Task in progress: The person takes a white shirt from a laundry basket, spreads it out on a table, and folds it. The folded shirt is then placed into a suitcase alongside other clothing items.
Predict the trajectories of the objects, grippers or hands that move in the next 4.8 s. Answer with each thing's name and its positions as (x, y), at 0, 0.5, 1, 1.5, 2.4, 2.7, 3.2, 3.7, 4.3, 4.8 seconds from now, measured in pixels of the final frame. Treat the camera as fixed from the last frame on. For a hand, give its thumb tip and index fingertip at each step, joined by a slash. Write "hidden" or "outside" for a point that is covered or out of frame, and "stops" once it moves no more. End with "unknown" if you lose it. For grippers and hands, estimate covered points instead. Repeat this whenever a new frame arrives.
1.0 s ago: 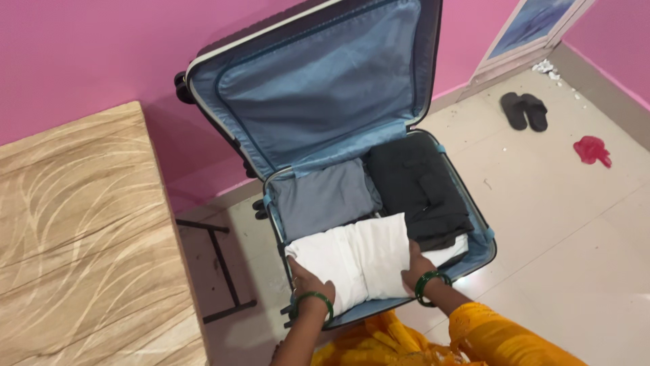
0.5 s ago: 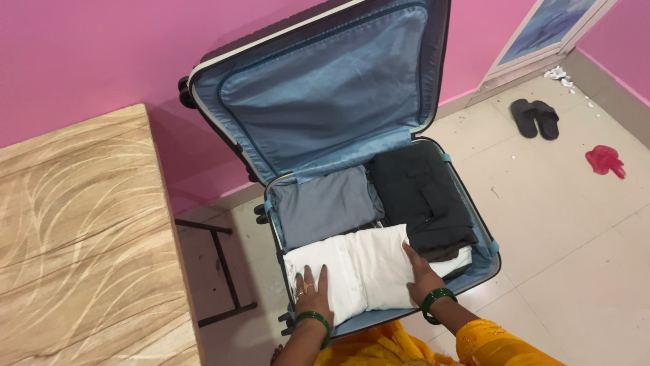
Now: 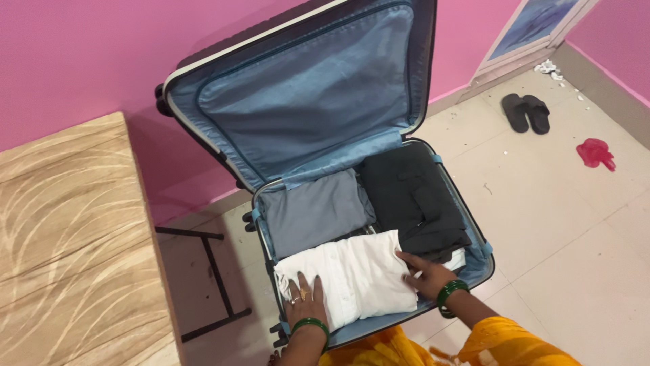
folded black trousers: (411, 201) (411, 201) (411, 201) (411, 201) (406, 193) (405, 192) (415, 193) (355, 289) (348, 270) (353, 280)
left hand: (311, 308)/(316, 273) (387, 287)/(394, 246) (383, 288)/(392, 251) (382, 287)/(391, 253) (392, 212)/(380, 214) (399, 206)/(374, 197) (387, 191)/(383, 167) (321, 268)/(336, 249) (312, 255)/(316, 231) (316, 271)/(315, 246)
right hand: (407, 282)/(403, 255) (432, 236)/(436, 249) (431, 228)/(434, 237) (423, 219)/(433, 233) (428, 224)/(418, 229) (432, 243)/(429, 242) (475, 216)/(447, 216) (430, 241)/(407, 242) (388, 279)/(402, 237) (403, 287)/(406, 249)

